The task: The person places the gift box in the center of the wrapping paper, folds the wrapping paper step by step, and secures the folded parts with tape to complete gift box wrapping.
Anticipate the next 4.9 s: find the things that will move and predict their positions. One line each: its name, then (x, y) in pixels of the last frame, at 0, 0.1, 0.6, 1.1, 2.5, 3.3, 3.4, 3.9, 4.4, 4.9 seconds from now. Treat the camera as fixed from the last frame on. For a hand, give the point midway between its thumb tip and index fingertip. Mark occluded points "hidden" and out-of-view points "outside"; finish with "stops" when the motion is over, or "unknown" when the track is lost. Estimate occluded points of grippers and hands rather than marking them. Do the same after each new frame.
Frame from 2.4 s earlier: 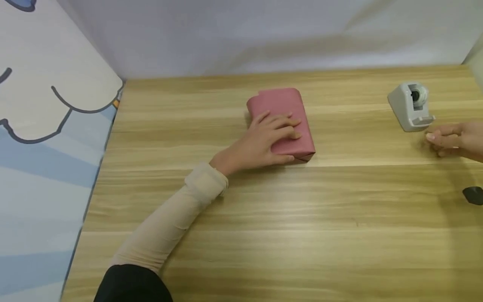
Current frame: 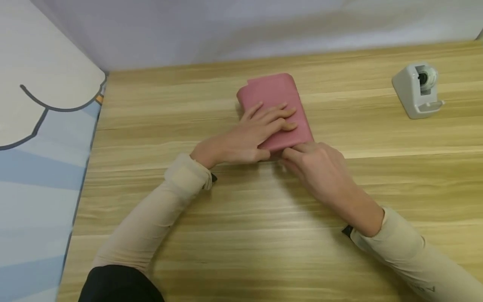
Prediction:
left hand: (276, 140) (279, 141) (284, 143) (283, 142) (286, 142) stops
right hand: (279, 162) (279, 162) (278, 160) (283, 157) (292, 155) stops

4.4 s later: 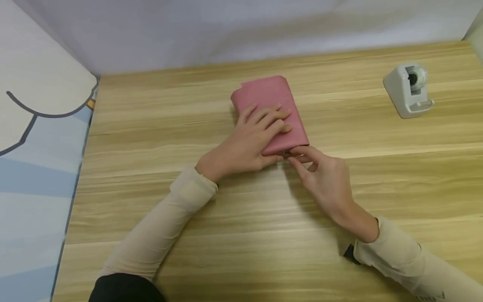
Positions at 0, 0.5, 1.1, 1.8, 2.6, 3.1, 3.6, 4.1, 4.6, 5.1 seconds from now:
right hand: (285, 156) (285, 156) (287, 158) (289, 158) (288, 158) (287, 158) (292, 155) (298, 150) (286, 147) (286, 141)

